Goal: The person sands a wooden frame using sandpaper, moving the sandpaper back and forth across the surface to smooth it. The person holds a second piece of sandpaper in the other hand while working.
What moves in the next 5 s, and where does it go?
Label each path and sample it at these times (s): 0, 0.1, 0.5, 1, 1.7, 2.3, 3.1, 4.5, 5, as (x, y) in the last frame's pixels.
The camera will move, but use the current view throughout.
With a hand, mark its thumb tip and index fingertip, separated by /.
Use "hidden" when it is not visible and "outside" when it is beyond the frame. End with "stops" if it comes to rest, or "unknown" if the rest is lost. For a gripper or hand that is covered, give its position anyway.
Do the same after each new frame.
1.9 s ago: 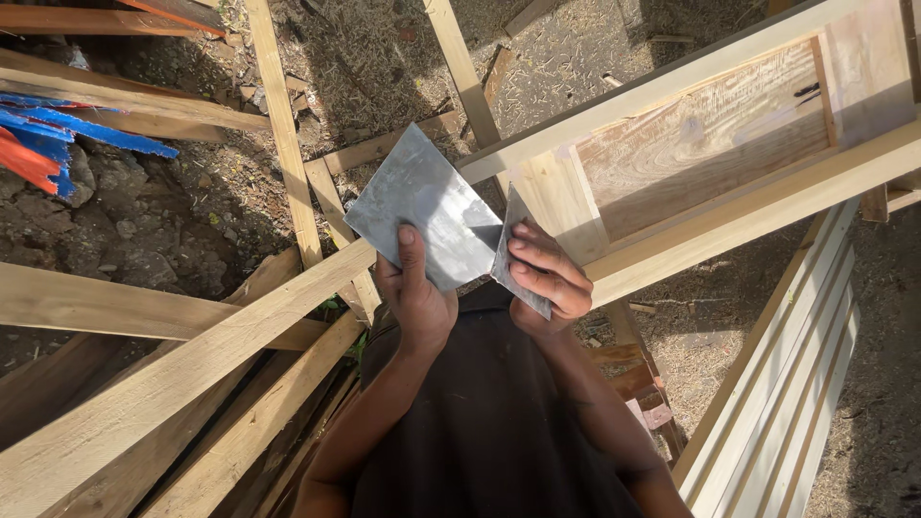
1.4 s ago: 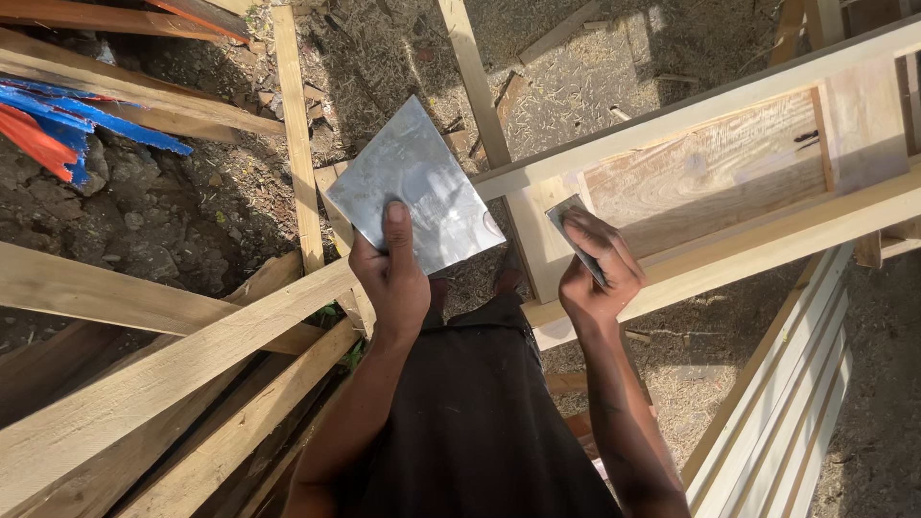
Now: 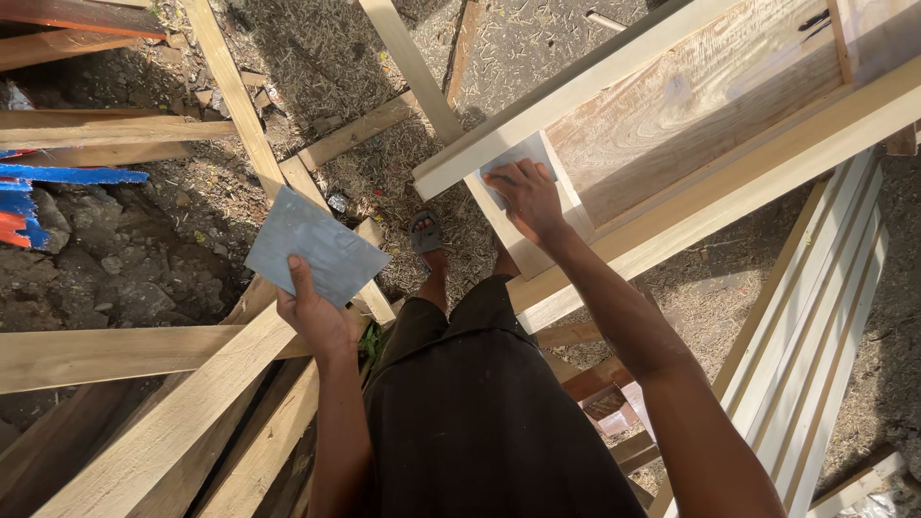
large metal putty scraper: (317, 248) (316, 242) (353, 228) (331, 246) (311, 258) (359, 267) (365, 249) (342, 262) (361, 268)
small metal putty scraper: (518, 170) (519, 171) (530, 164) (536, 167) (425, 253) (441, 313) (475, 287) (509, 312) (510, 302)
left hand: (293, 261)/(297, 244) (293, 255)/(296, 239) (329, 237)/(333, 222) (309, 254)/(313, 239) (288, 268)/(294, 250) (337, 294)/(346, 263) (351, 276)/(363, 269) (316, 295)/(342, 284) (343, 296)/(360, 277)
right hand: (511, 194)/(487, 178) (513, 202)/(493, 184) (555, 182)/(540, 158) (534, 178)/(532, 152) (442, 268)/(424, 245) (443, 316)/(434, 316) (459, 326)/(438, 291) (513, 332)/(492, 316) (502, 324)/(470, 315)

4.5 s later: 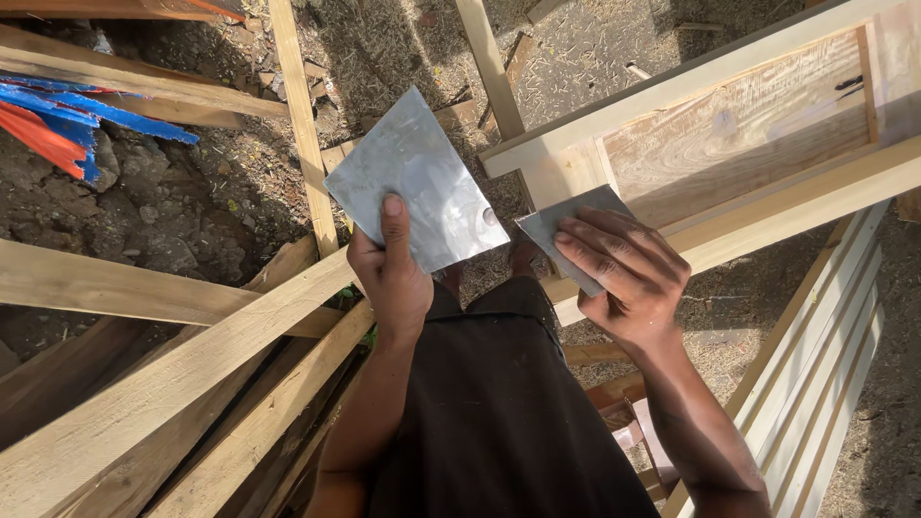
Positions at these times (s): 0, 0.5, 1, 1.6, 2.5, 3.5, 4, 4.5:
large metal putty scraper: (416, 181) (434, 189) (337, 165) (341, 230) (348, 229) (352, 230) (359, 229) (361, 228)
small metal putty scraper: (580, 237) (584, 226) (551, 222) (569, 167) (531, 197) (571, 161) (521, 184) (548, 172)
left hand: (390, 208)/(410, 206) (417, 211)/(428, 201) (315, 192)/(323, 174) (317, 238)/(320, 225) (324, 233)/(327, 220) (328, 234)/(330, 220) (335, 232)/(340, 220) (339, 231)/(343, 220)
right hand: (582, 258)/(562, 240) (571, 250)/(544, 235) (583, 237)/(556, 217) (577, 178)/(569, 146) (508, 209)/(525, 173) (573, 175)/(576, 148) (530, 200)/(527, 171) (555, 184)/(549, 158)

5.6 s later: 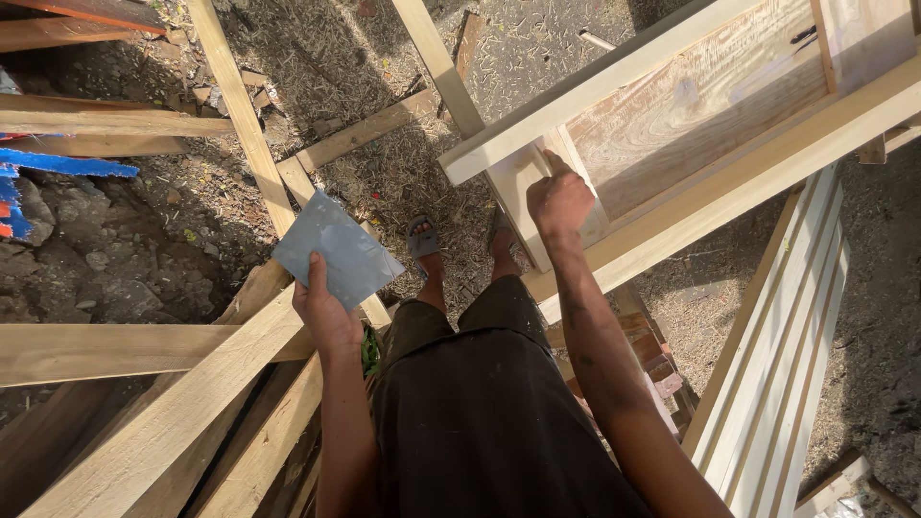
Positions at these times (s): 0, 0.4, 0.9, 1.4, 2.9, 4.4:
large metal putty scraper: (335, 250) (336, 252) (329, 245) (341, 251) (353, 249) (427, 211)
small metal putty scraper: (544, 161) (508, 170) (461, 216) (536, 168) (532, 157) (556, 247)
left hand: (313, 257)/(320, 244) (314, 258)/(318, 246) (307, 255)/(309, 240) (317, 257)/(324, 243) (330, 254)/(339, 242) (406, 228)/(425, 230)
right hand: (551, 182)/(545, 151) (513, 184)/(511, 162) (477, 236)/(455, 212) (516, 191)/(503, 166) (525, 185)/(497, 159) (567, 243)/(548, 222)

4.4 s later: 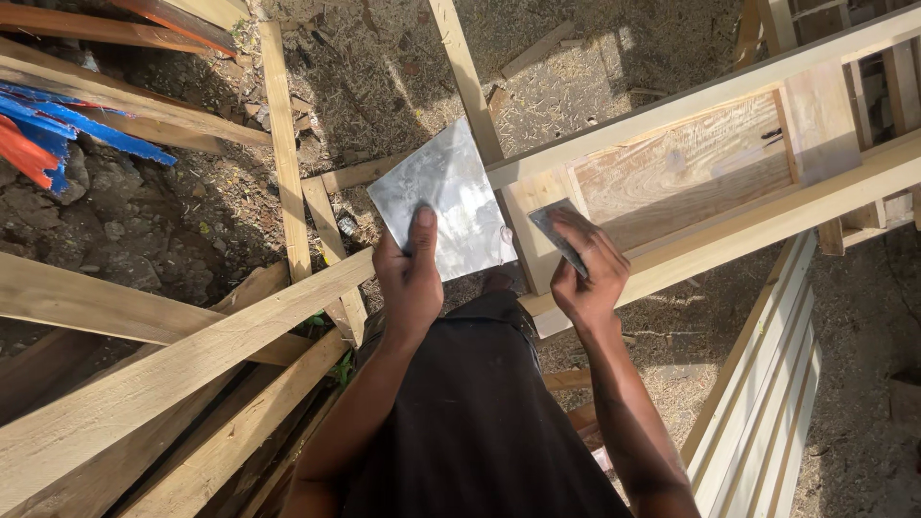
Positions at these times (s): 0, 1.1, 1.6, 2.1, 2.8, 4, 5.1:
large metal putty scraper: (443, 201) (276, 176) (339, 239) (343, 204) (451, 122) (510, 184) (491, 277)
small metal putty scraper: (560, 237) (567, 159) (541, 145) (548, 154) (518, 188) (598, 195) (558, 91)
left hand: (424, 215)/(439, 221) (253, 187)/(253, 179) (317, 238)/(318, 233) (322, 206)/(322, 198) (433, 137)/(447, 126) (510, 202)/(511, 207) (485, 296)/(484, 292)
right hand: (569, 236)/(554, 213) (542, 164)/(536, 157) (520, 163)/(515, 142) (529, 175)/(524, 158) (498, 215)/(502, 195) (591, 224)/(574, 220) (575, 99)/(555, 116)

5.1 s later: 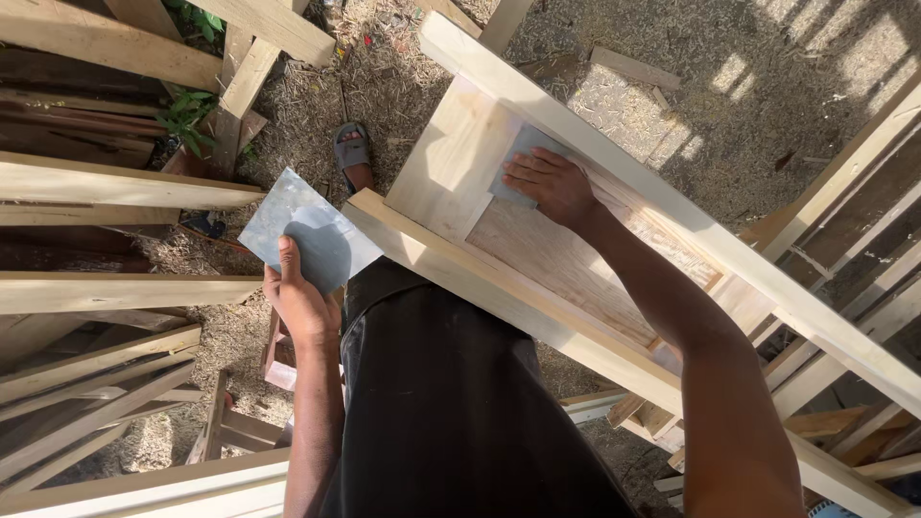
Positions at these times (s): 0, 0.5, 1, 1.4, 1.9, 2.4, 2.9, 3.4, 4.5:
large metal putty scraper: (308, 232) (320, 242) (348, 208) (357, 198) (357, 175) (312, 187) (293, 210) (293, 207) (321, 211)
small metal putty scraper: (530, 165) (524, 153) (472, 212) (452, 214) (474, 219) (480, 210) (490, 177) (532, 192) (525, 195)
left hand: (279, 241)/(290, 236) (293, 255)/(302, 252) (331, 235)/(346, 219) (348, 230)/(363, 217) (348, 203)/(365, 195) (296, 218)/(312, 203) (268, 227)/(283, 217) (271, 225)/(287, 214) (296, 227)/(310, 218)
right hand: (533, 185)/(507, 179) (515, 167)/(501, 166) (465, 218)/(456, 207) (448, 220)/(446, 216) (456, 241)/(447, 238) (474, 222)/(461, 218) (497, 184)/(480, 169) (532, 209)/(513, 198) (523, 210)/(505, 197)

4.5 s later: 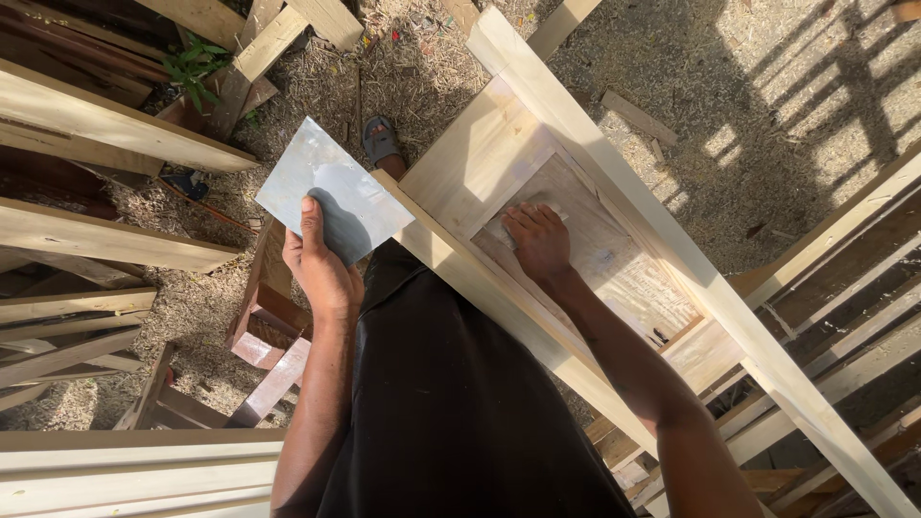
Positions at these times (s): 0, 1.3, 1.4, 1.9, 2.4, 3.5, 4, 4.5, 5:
large metal putty scraper: (332, 193) (354, 190) (359, 184) (368, 181) (372, 193) (374, 168) (363, 175) (240, 177) (271, 222)
small metal putty scraper: (524, 220) (499, 213) (500, 215) (496, 249) (476, 228) (484, 201) (483, 212) (443, 197) (429, 163)
left hand: (304, 203)/(318, 197) (334, 206)/(351, 202) (339, 208)/(354, 196) (345, 214)/(363, 203) (354, 229)/(371, 213) (357, 180)/(372, 176) (346, 188)/(362, 183) (210, 192)/(230, 185) (245, 236)/(258, 224)
right hand: (519, 234)/(504, 217) (503, 231)/(498, 216) (499, 230)/(497, 219) (486, 235)/(489, 235) (477, 224)/(474, 220) (509, 205)/(479, 194) (508, 233)/(464, 225) (481, 207)/(438, 199) (448, 197)/(428, 196)

